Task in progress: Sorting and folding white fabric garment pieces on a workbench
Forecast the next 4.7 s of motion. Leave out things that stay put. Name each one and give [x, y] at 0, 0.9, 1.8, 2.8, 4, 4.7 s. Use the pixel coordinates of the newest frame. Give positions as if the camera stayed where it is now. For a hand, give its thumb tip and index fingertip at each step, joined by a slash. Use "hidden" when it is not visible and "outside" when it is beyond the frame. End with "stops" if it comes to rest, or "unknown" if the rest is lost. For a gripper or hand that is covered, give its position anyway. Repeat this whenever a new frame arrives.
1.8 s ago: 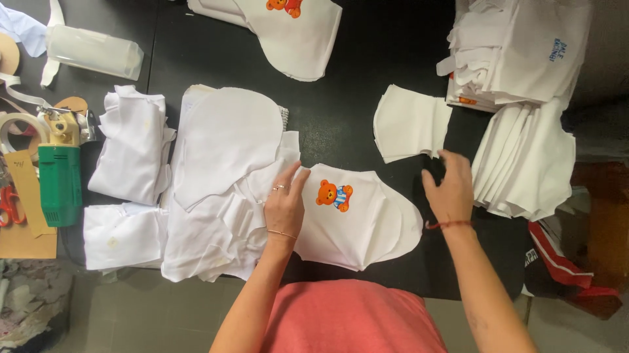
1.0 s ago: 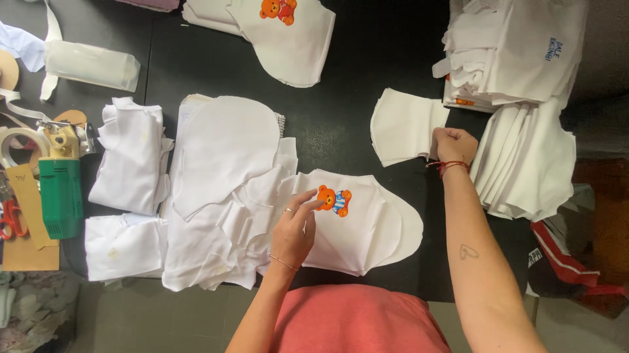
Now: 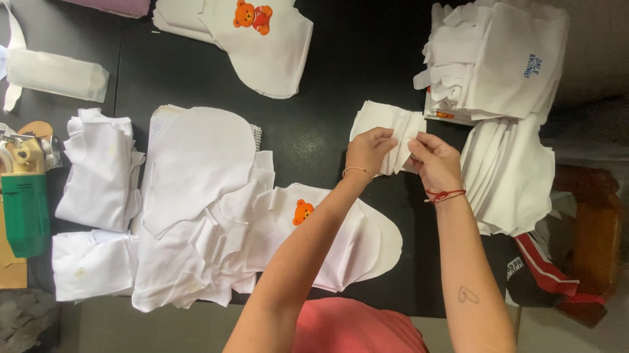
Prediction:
small white sleeve piece: [395, 132] [328, 246] [308, 270] hidden hidden hidden
long rounded white bodysuit panel: [387, 245] [387, 245] [387, 245] [355, 239] [530, 169] [527, 192]
left hand: [396, 141]/[394, 134] [273, 251]/[269, 230] [250, 278]/[240, 279] [326, 262]/[314, 244] [289, 287]/[297, 279] [199, 198]/[204, 195]
right hand: [411, 142]/[413, 135] [350, 247]/[356, 235] [331, 270]/[326, 256] [377, 253]/[387, 233] [482, 180]/[529, 173] [368, 227]/[366, 209]

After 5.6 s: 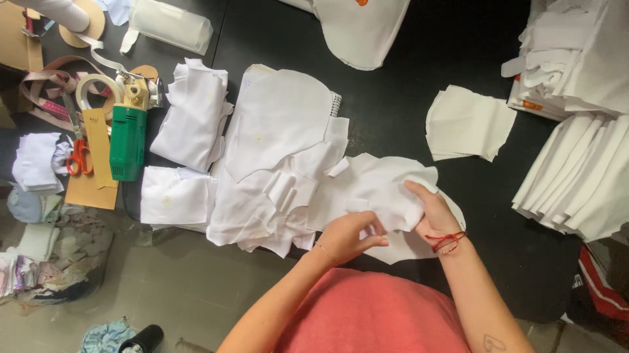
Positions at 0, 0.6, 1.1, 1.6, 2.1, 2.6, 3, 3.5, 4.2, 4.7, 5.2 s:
plain white fabric panel: [385, 191] [399, 199] [381, 211] [399, 203] [376, 208] [386, 193] [369, 181] [369, 181] hidden hidden hidden
white panel with red bear print: [362, 26] [362, 26] [362, 26] [362, 26] [362, 26] [362, 26] outside [416, 174] [390, 210] stops
left hand: [386, 243]/[379, 235] [350, 197]/[342, 190] [324, 212]/[322, 201] [325, 203]/[328, 194] [323, 222]/[325, 207] [381, 86]/[375, 75] outside/[371, 3] [390, 221]/[400, 243] [349, 179]/[347, 163] [326, 204]/[333, 190] [312, 226]/[311, 210]
right hand: [407, 183]/[403, 177] [413, 234]/[423, 217] [400, 248]/[411, 226] [418, 240]/[432, 213] [415, 244]/[399, 241] [413, 242]/[426, 249] [422, 204]/[411, 202] [407, 182]/[407, 176] [421, 234]/[425, 250] [444, 151]/[444, 147] [447, 142]/[447, 140]

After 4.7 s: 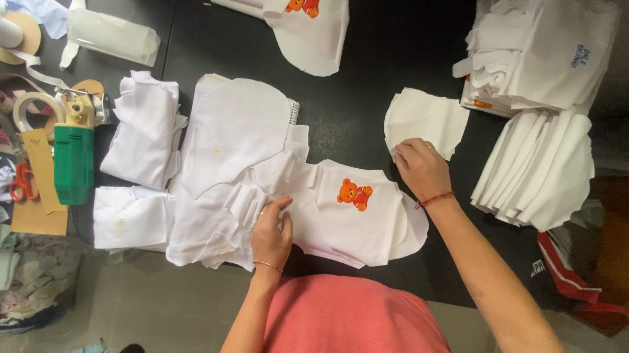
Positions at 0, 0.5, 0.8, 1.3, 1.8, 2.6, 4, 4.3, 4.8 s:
long rounded white bodysuit panel: [415, 224] [415, 224] [415, 224] [415, 224] [381, 208] outside [559, 184] stops
small white sleeve piece: [426, 123] [425, 121] [494, 120] [345, 210] hidden hidden hidden hidden hidden
plain white fabric panel: [236, 132] [236, 132] [236, 132] [236, 132] [236, 132] [236, 132] [350, 196] [360, 213] [349, 221]
left hand: [286, 215]/[291, 201] [272, 239]/[270, 223] [279, 237]/[271, 229] [277, 232]/[268, 230] [377, 260]/[373, 250] [403, 266]/[412, 249] [347, 267]/[333, 261] [311, 199]/[323, 189] [305, 227]/[300, 201]
right hand: [399, 154]/[399, 151] [403, 145]/[403, 143] [505, 150]/[507, 147] [349, 231]/[350, 221] [393, 238]/[400, 221] outside [360, 193]/[359, 190] [366, 227]/[364, 204] [376, 233]/[387, 208]

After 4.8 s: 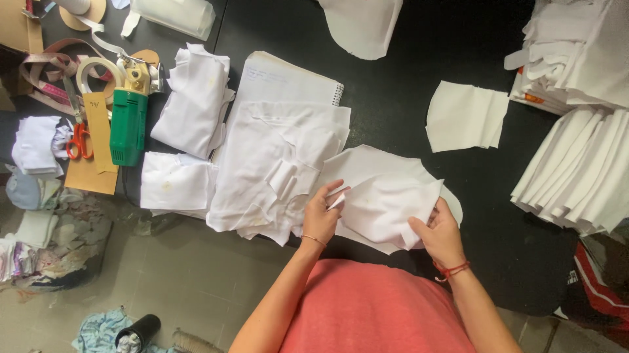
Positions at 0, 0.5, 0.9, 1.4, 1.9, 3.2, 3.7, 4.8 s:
plain white fabric panel: [385, 204] [369, 199] [370, 195] [374, 195] [380, 187] hidden hidden hidden
long rounded white bodysuit panel: [444, 201] [444, 201] [444, 201] [444, 201] [444, 201] [444, 201] [444, 201] [442, 220]
white panel with red bear print: [361, 24] [361, 24] [361, 24] [361, 24] outside [385, 194] [385, 196] hidden
left hand: [342, 205]/[339, 179] [325, 212]/[319, 188] [324, 213]/[320, 189] [375, 122]/[380, 116] [405, 42]/[404, 38] [344, 171]/[336, 135] [315, 217]/[311, 199] [438, 264]/[432, 240]
right hand: [412, 218]/[425, 195] [403, 216]/[418, 188] [409, 215]/[425, 186] [391, 208]/[402, 208] [438, 184]/[429, 181] [423, 220]/[435, 187] [475, 130]/[486, 141] [484, 224]/[466, 224]

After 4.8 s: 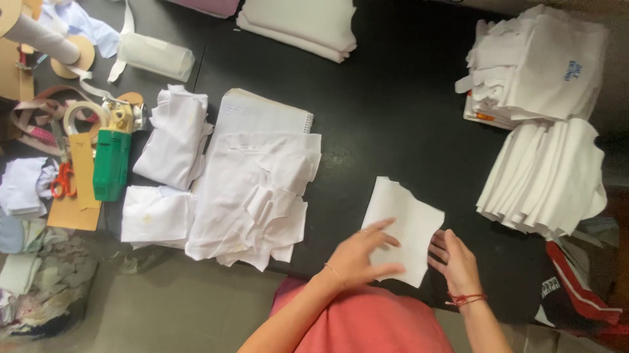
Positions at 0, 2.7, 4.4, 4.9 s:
folded stack of white fabric panels: [298, 24] [298, 24] [298, 24] outside
left hand: [402, 272]/[397, 250] [279, 141]/[292, 141] unknown
right hand: [449, 232]/[435, 234] [508, 195]/[516, 178] [483, 191]/[489, 176] [428, 188]/[427, 175]

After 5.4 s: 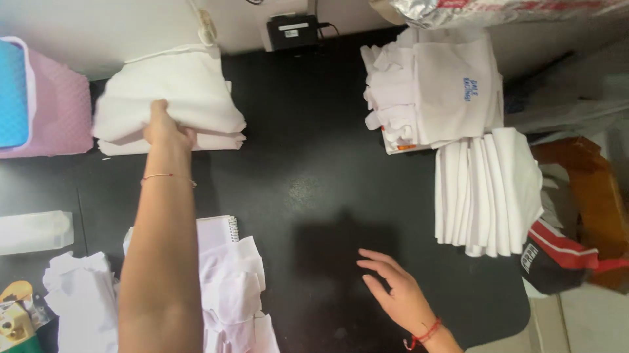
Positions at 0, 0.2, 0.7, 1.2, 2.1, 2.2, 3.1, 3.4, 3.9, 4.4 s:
folded stack of white fabric panels: [169, 98] [157, 108] [373, 326] [349, 313] [347, 296] stops
bunch of folded white fabric bundles: [493, 192] [493, 192] [493, 192] [500, 189] [520, 183] [514, 183] [494, 188] [493, 185] [489, 192] [500, 209]
left hand: [164, 100]/[156, 115] [183, 123]/[170, 128] [330, 337]/[329, 310] [314, 320]/[299, 297] [310, 314]/[299, 294] [310, 314]/[299, 294] [310, 313]/[298, 294] [310, 313]/[299, 294] [309, 313]/[297, 293] [325, 330]/[319, 315]
right hand: [366, 279]/[357, 264] [353, 285]/[343, 268] [409, 292]/[376, 285] [514, 228]/[548, 204] [518, 223]/[537, 201] [500, 224]/[528, 202] [448, 225]/[530, 193] [446, 224]/[510, 197] [451, 226]/[517, 194] [514, 264]/[524, 254]

